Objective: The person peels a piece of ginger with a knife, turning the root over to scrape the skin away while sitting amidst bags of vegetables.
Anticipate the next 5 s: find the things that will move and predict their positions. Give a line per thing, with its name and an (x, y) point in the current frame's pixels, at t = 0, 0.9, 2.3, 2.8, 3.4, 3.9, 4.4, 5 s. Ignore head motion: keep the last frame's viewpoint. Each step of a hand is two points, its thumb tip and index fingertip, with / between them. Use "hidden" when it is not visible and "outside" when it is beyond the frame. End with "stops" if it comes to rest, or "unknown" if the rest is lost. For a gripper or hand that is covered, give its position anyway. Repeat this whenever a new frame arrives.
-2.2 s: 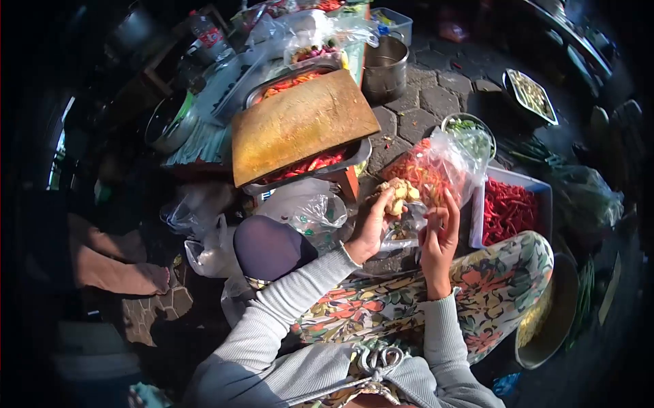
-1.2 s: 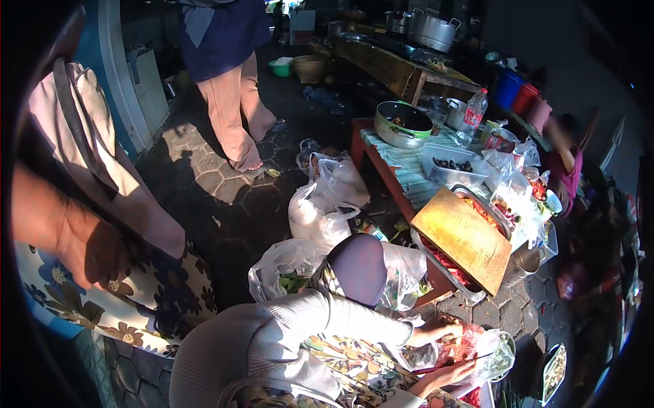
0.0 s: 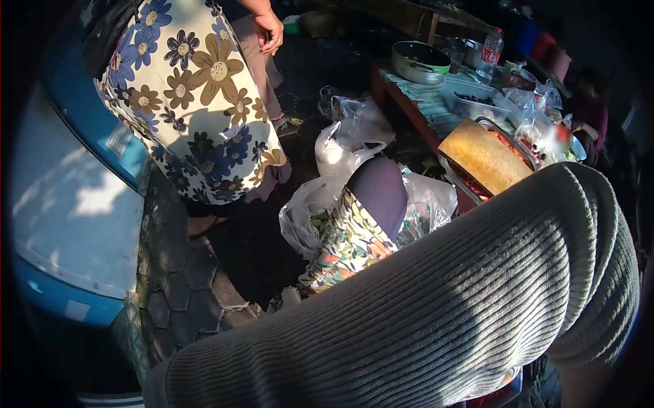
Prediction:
knobbly ginger root: hidden (503, 297) (487, 272) (489, 271) (488, 269) (491, 270) stops
small kitchen knife: hidden (522, 315) (484, 289) (486, 288) stops
left hand: (546, 293)/(555, 276) (508, 288)/(510, 293) (494, 255)/(499, 275) (496, 253)/(502, 270) (496, 250)/(501, 269) (500, 251)/(504, 275) (505, 255)/(508, 279) (508, 258)/(510, 281)
right hand: (483, 278)/(485, 266) (514, 308)/(519, 301) (476, 302)/(498, 281) (480, 304)/(498, 281) (478, 302)/(500, 280) (479, 303)/(499, 281) stops

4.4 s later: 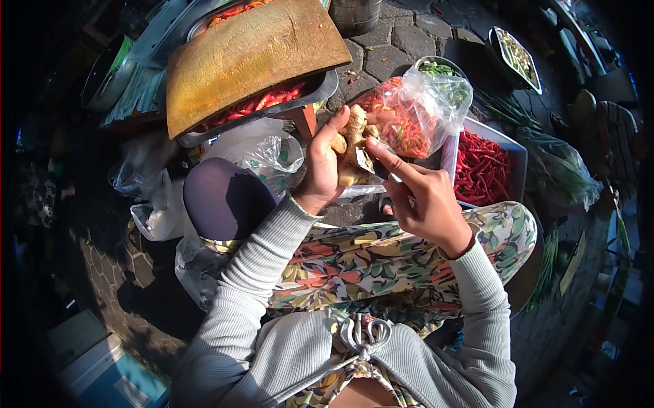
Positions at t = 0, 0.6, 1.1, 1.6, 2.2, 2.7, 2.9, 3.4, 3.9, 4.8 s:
knobbly ginger root: (353, 139) (356, 144) (355, 143) (353, 143) (354, 143) (354, 144) (354, 144) (352, 146) (351, 149) (356, 151)
small kitchen knife: (375, 167) (378, 166) (374, 170) (370, 166) (371, 170) (371, 171) (370, 171) (365, 164) (366, 165) (393, 171)
left hand: (338, 105)/(385, 115) (343, 106)/(391, 115) (337, 104)/(381, 110) (342, 108)/(383, 116) (342, 108)/(383, 118) (344, 109)/(385, 120) (343, 109)/(385, 119) (343, 110)/(383, 120) (345, 110)/(390, 116) (343, 111)/(364, 118)
right hand: (394, 189)/(374, 140) (393, 186)/(377, 139) (393, 188)/(388, 128) (387, 184)/(373, 140) (386, 191)/(373, 143) (389, 190)/(374, 144) (389, 191)/(376, 142) (395, 186)/(372, 144) (391, 189)/(373, 143) (396, 183)/(395, 131)

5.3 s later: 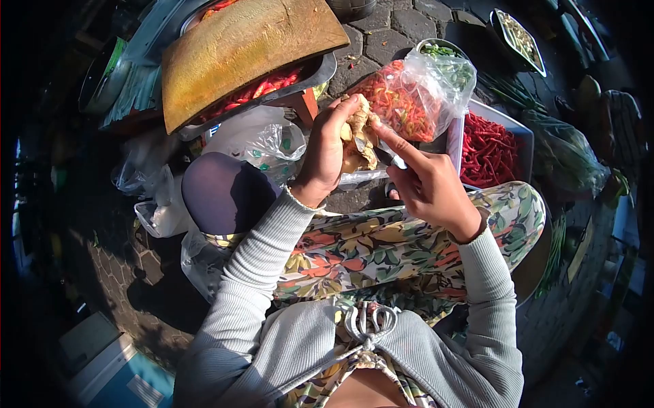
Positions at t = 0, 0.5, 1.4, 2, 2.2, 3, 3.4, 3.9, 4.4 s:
knobbly ginger root: (358, 134) (360, 139) (346, 125) (353, 129) (352, 128) (350, 129) (350, 131) (352, 137) (355, 140)
small kitchen knife: (390, 154) (388, 155) (385, 119) (374, 158) (373, 159) (370, 159) (368, 160) (372, 158) (378, 161)
left hand: (341, 98)/(361, 104) (355, 101)/(367, 109) (335, 95)/(359, 98) (343, 93)/(365, 96) (343, 97)/(363, 99) (341, 100)/(362, 100) stops
right hand: (392, 173)/(379, 126) (395, 167)/(380, 124) (404, 154)/(388, 114) (400, 175)/(375, 131) (399, 177)/(372, 135) (383, 178)/(367, 135) (386, 181)/(367, 133) (389, 181)/(369, 132) (400, 177)/(380, 128)

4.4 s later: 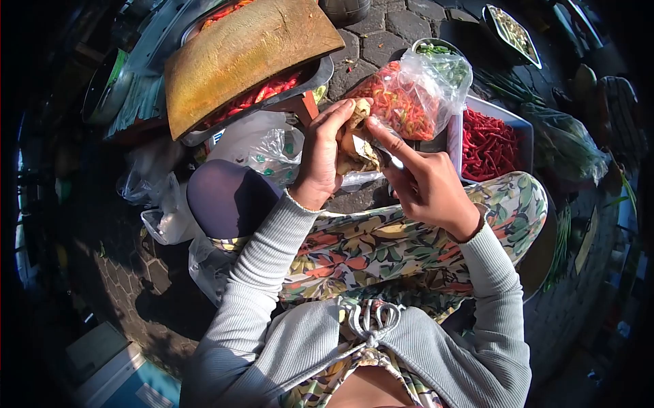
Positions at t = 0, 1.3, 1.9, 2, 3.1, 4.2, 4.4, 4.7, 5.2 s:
knobbly ginger root: (354, 138) (358, 140) (362, 142) (362, 143) (379, 139) (355, 137) (356, 139) (355, 138) (357, 144)
small kitchen knife: (376, 156) (378, 148) (384, 142) (383, 142) (402, 122) (371, 161) (369, 165) (369, 163) (372, 161)
left hand: (342, 102)/(364, 98) (349, 104)/(370, 100) (353, 105)/(372, 102) (353, 106)/(370, 101) (374, 117)/(368, 105) (343, 105)/(364, 105) (345, 107)/(366, 107) (346, 107)/(363, 106) (348, 111)/(364, 109)
right hand: (398, 171)/(376, 123) (396, 173)/(382, 116) (399, 167)/(385, 116) (400, 167)/(385, 116) (393, 145)/(406, 100) (379, 173)/(378, 116) (378, 177)/(376, 120) (382, 176)/(374, 122) (384, 176)/(374, 124)

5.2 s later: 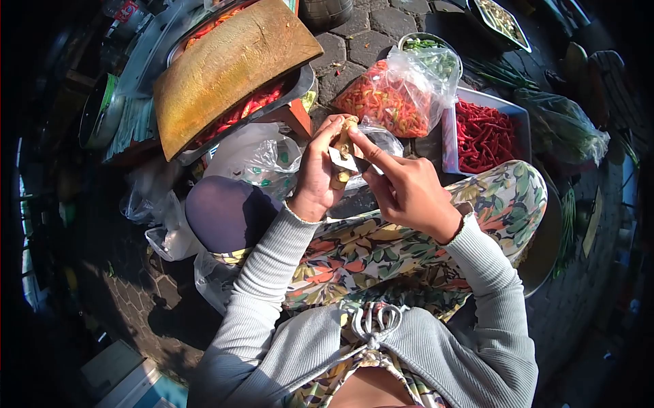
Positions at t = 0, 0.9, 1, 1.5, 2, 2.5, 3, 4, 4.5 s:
knobbly ginger root: (343, 149) (342, 156) (343, 158) (346, 166) (347, 160) (333, 145) (342, 149) (347, 157) (351, 159)
small kitchen knife: (358, 165) (356, 162) (356, 162) (352, 154) (355, 148) (387, 135) (354, 173) (356, 172) (354, 167)
left hand: (331, 117)/(348, 113) (335, 122)/(350, 120) (335, 121)/(349, 119) (331, 124)/(345, 123) (336, 123)/(353, 126) (322, 110)/(350, 114) (335, 118)/(358, 120) (340, 123)/(363, 121) (342, 124)/(369, 124)
right hand: (371, 179)/(355, 129) (371, 181)/(355, 132) (370, 181)/(356, 130) (369, 174)/(358, 130) (371, 166)/(358, 131) (398, 143)/(393, 126) (362, 183)/(352, 133) (366, 186)/(354, 133) (366, 184)/(349, 141)

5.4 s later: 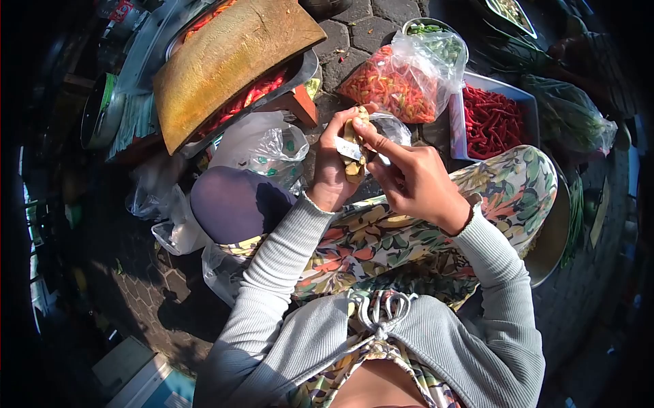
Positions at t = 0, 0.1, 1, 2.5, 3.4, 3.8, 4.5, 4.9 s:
knobbly ginger root: (354, 143) (354, 145) (355, 145) (353, 153) (338, 132) (340, 132) (341, 140) (355, 154)
small kitchen knife: (363, 155) (362, 153) (361, 158) (365, 143) (381, 125) (364, 168) (377, 134) (374, 144)
left hand: (344, 109)/(371, 107) (343, 107)/(372, 104) (341, 111)/(364, 107) (342, 111)/(373, 105) (321, 101)/(351, 99) (329, 104)/(351, 109) (313, 115)/(345, 96) (333, 124)/(359, 119)
right hand: (377, 171)/(359, 123) (375, 173)/(357, 123) (379, 178)/(360, 122) (387, 160)/(367, 117) (388, 148)/(376, 107) (374, 179)/(358, 131) (385, 151)/(373, 114) (383, 159)/(377, 105)

